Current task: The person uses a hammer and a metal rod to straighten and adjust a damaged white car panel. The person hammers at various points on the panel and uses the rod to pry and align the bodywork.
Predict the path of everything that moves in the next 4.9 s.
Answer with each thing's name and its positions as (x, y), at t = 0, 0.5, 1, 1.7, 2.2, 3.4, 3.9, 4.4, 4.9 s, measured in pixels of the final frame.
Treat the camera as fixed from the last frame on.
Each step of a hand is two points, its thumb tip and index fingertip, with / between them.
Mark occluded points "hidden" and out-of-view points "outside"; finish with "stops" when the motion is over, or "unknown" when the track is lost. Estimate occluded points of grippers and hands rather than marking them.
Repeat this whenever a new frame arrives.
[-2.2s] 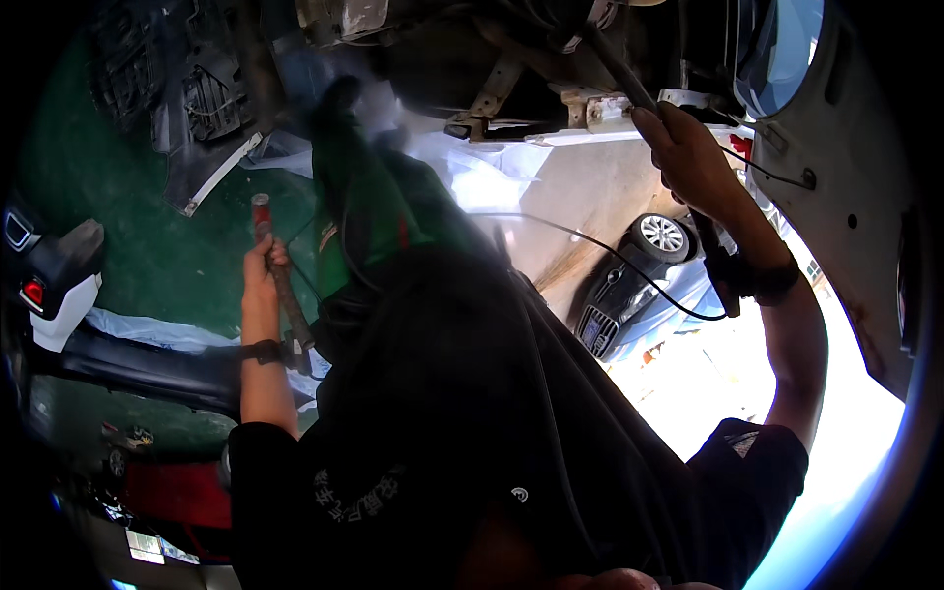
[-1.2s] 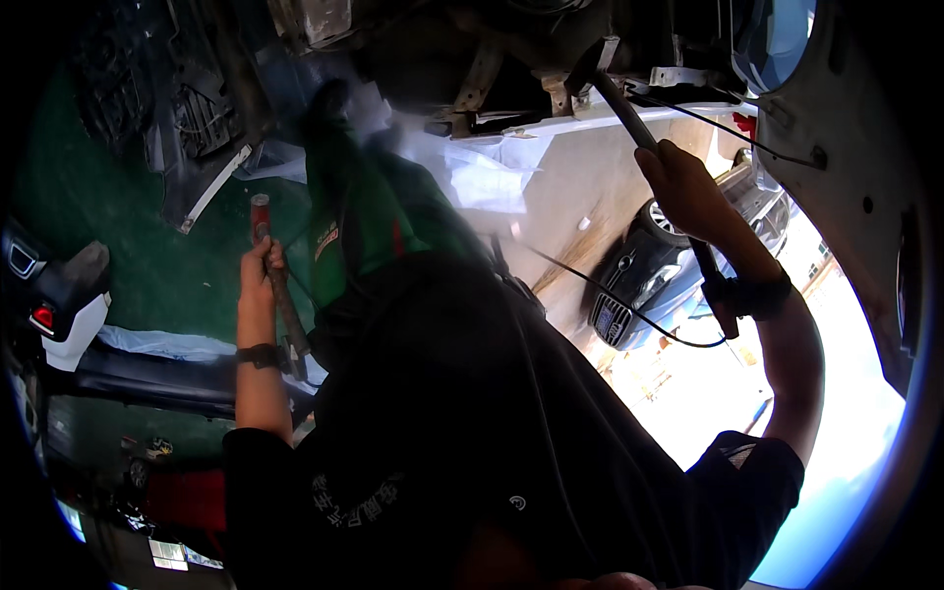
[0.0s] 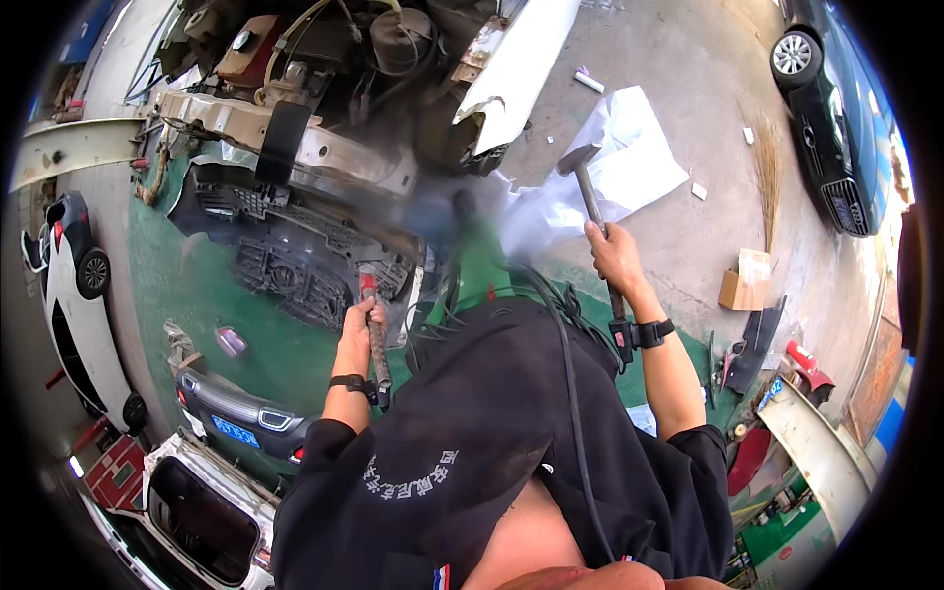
red-headed hammer with metal handle: (375, 327) (377, 344) (344, 335) (392, 234) (438, 176) (436, 169) (421, 161) (392, 309) (428, 233)
dark cross-peen hammer: (596, 221) (572, 211) (503, 184) (504, 176) (512, 182) (507, 175) (519, 188) (576, 249) (575, 220)
left hand: (371, 296)/(373, 301) (380, 316)/(382, 323) (354, 314)/(355, 320) (404, 207)/(407, 220) (456, 132)/(458, 144) (456, 126)/(456, 140) (433, 158)/(427, 164) (397, 284)/(396, 291) (425, 199)/(437, 210)
right hand: (590, 223)/(597, 245) (567, 207)/(563, 228) (492, 181)/(481, 197) (498, 175)/(492, 187) (501, 176)/(496, 188) (494, 171)/(489, 181) (513, 185)/(506, 200) (576, 238)/(572, 248) (572, 216)/(565, 235)

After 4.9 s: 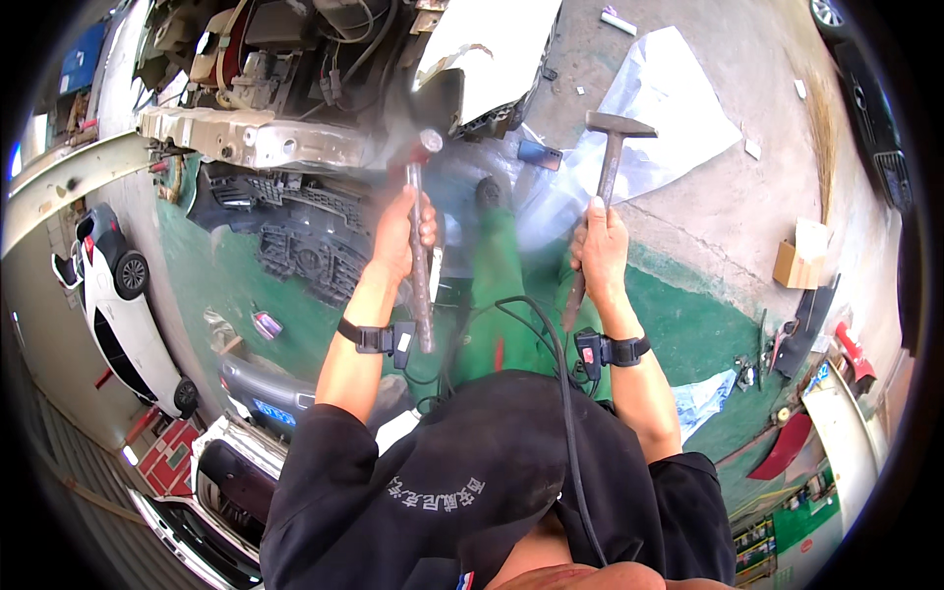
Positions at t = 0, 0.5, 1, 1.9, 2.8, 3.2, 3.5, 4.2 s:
red-headed hammer with metal handle: (417, 229) (421, 147) (406, 140) (402, 137) (408, 123) (399, 115) (407, 118) (413, 135)
dark cross-peen hammer: (602, 204) (499, 143) (493, 156) (498, 146) (506, 127) (486, 130) (502, 123) (497, 149)
left hand: (410, 188)/(426, 199) (433, 87)/(445, 109) (425, 89)/(432, 109) (427, 86)/(434, 100) (421, 74)/(441, 92) (405, 68)/(427, 84) (417, 65)/(437, 88) (439, 80)/(445, 100)
right hand: (597, 199)/(589, 223) (491, 141)/(493, 149) (472, 157)/(478, 166) (487, 142)/(488, 156) (487, 128)/(490, 146) (469, 128)/(475, 145) (482, 120)/(482, 136) (486, 144)/(484, 162)

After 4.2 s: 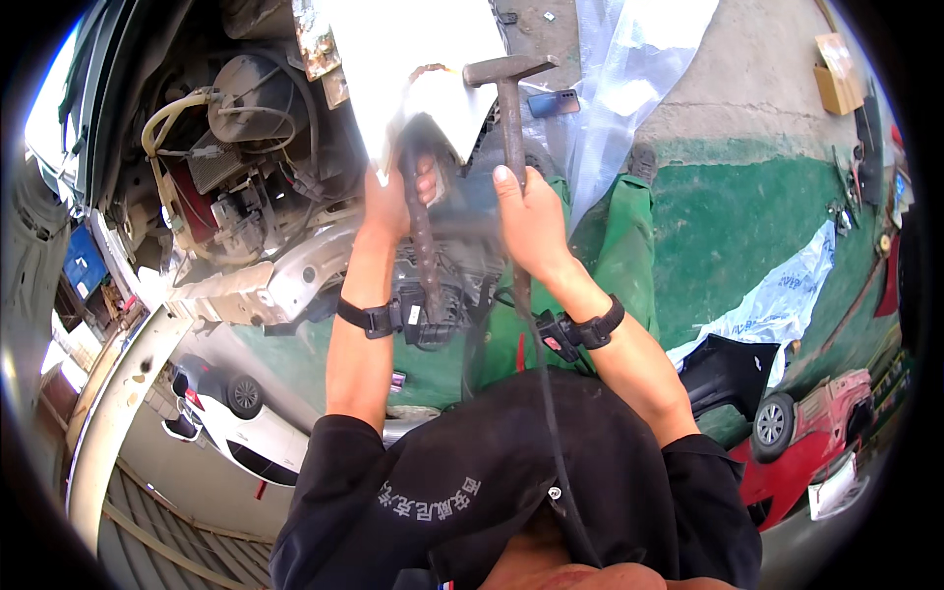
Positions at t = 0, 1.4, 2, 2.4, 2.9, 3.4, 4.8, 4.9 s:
red-headed hammer with metal handle: (416, 206) (545, 388) (597, 405) (592, 420) (584, 427) (555, 449) (566, 371) (561, 368)
dark cross-peen hammer: (515, 165) (778, 167) (767, 174) (694, 248) (557, 296) (478, 237) (346, 58) (360, 50)
left hand: (401, 129)/(423, 145) (533, 374)/(539, 375) (582, 402)/(586, 398) (579, 415)/(581, 410) (572, 423)/(575, 418) (541, 444)/(548, 433) (544, 353)/(554, 340) (539, 351)/(548, 337)
right hand: (500, 170)/(509, 185) (782, 148)/(785, 153) (752, 153)/(754, 162) (670, 230)/(685, 246) (526, 291)/(541, 297) (426, 195)/(437, 205) (338, 76)/(342, 27) (349, 69)/(359, 19)

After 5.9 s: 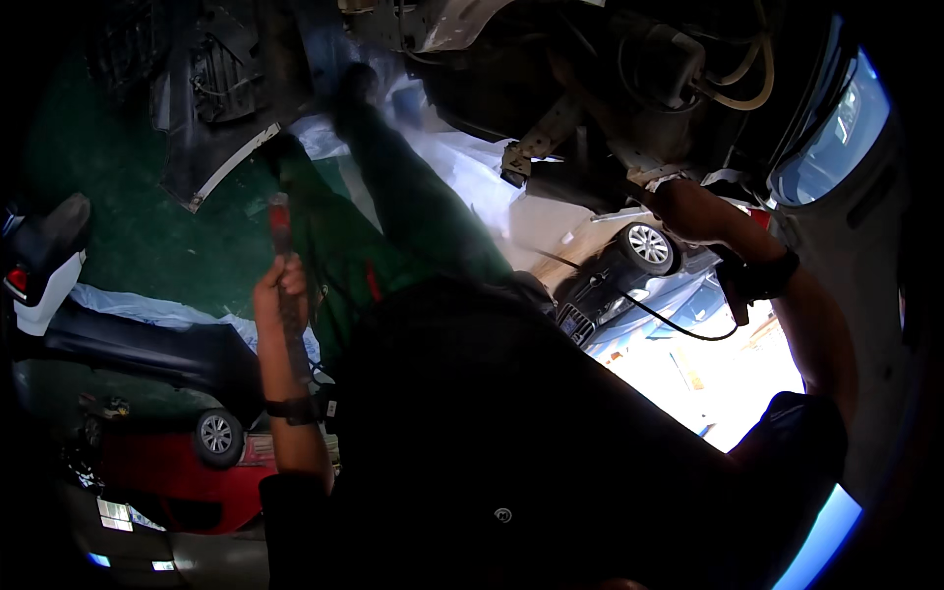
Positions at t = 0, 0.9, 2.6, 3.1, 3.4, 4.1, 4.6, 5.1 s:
red-headed hammer with metal handle: (286, 288) (283, 292) (199, 301) (232, 319) (277, 309) (281, 310) (261, 316) (269, 314)
dark cross-peen hammer: (649, 196) (642, 167) (490, 272) (540, 249) (525, 275) (540, 243) (522, 252) (520, 257)
left hand: (277, 253)/(291, 252) (272, 263)/(284, 259) (211, 267)/(218, 267) (238, 291)/(246, 291) (294, 276)/(294, 275) (298, 280)/(299, 280) (274, 288)/(276, 288) (282, 288)/(285, 288)
right hand: (665, 210)/(633, 174) (659, 178)/(650, 170) (485, 285)/(489, 288) (534, 265)/(530, 274) (525, 284)/(527, 287) (536, 252)/(530, 259) (518, 264)/(512, 272) (526, 270)/(517, 277)

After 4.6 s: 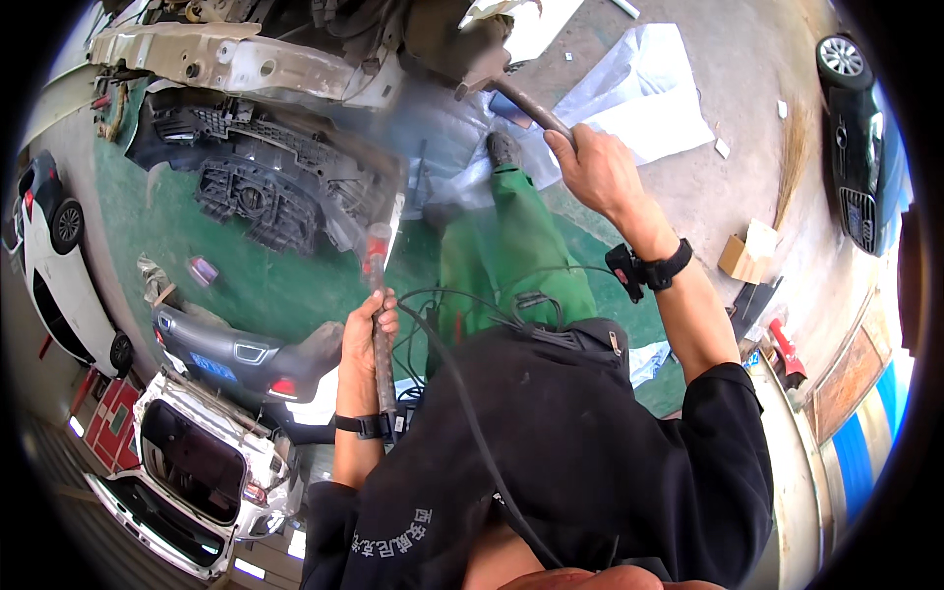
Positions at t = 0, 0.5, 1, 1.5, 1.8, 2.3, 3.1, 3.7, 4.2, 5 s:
red-headed hammer with metal handle: (379, 317) (388, 314) (386, 316) (362, 322) (340, 335) (337, 357) (372, 367) (413, 404) (425, 428) (430, 428)
dark cross-peen hammer: (549, 122) (530, 128) (543, 115) (607, 162) (686, 237) (658, 278) (639, 257) (640, 235) (586, 153) (607, 224)
left hand: (378, 292)/(388, 294) (388, 290)/(400, 291) (386, 294)/(396, 296) (358, 305)/(372, 305) (331, 325)/(342, 322) (328, 345)/(333, 343) (366, 362)/(369, 359) (400, 402)/(410, 389) (416, 427)/(419, 421) (417, 427)/(428, 417)
right hand: (548, 137)/(577, 151) (542, 133)/(574, 151) (545, 122)/(575, 142) (602, 169)/(607, 194) (683, 212)/(686, 223) (658, 283)/(659, 283) (660, 250)/(651, 248) (646, 225)/(651, 228) (581, 142)/(574, 155) (611, 215)/(611, 217)

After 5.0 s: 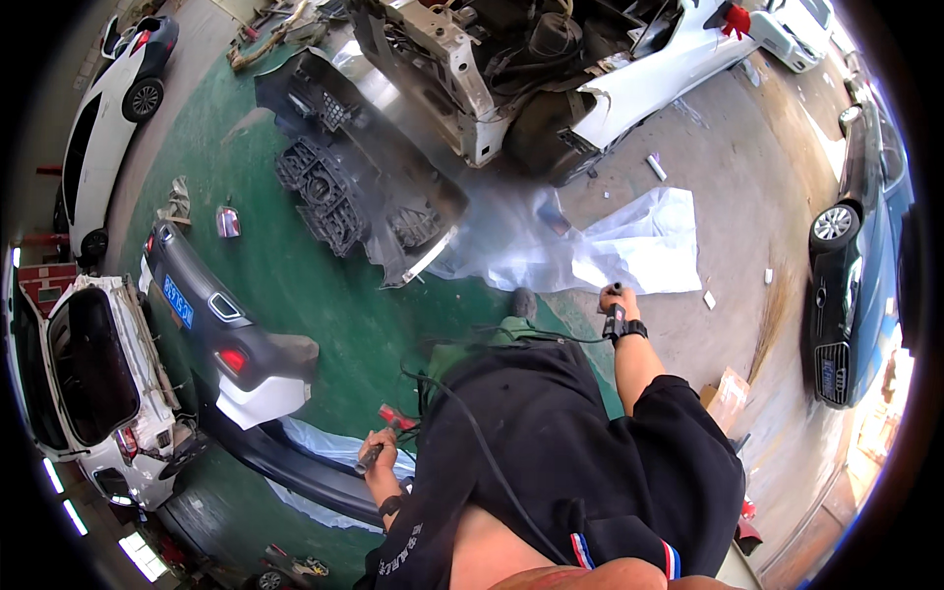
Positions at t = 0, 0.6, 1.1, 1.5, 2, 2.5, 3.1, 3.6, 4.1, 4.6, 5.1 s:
red-headed hammer with metal handle: (382, 438) (340, 419) (311, 428) (272, 404) (209, 334) (178, 263) (163, 182) (173, 123) (185, 79) (210, 36) outside
dark cross-peen hammer: (615, 292) (591, 348) (522, 317) (410, 252) (300, 167) (290, 185) (254, 118) (238, 107) (236, 108) (239, 55) (239, 36)
left hand: (370, 430)/(386, 426) (334, 413)/(345, 410) (302, 419)/(314, 415) (266, 395)/(275, 391) (202, 330)/(210, 327) (173, 258)/(185, 254) (160, 178)/(165, 178) (173, 119)/(174, 121) (183, 76)/(187, 79) (209, 34)/(211, 38) outside
right hand: (619, 286)/(620, 286) (604, 340)/(606, 341) (526, 306)/(519, 303) (411, 252)/(409, 258) (303, 169)/(300, 174) (294, 174)/(294, 179) (258, 111)/(256, 114) (241, 102)/(237, 106) (240, 106)/(237, 107) (238, 57)/(232, 60) (236, 40)/(232, 41)

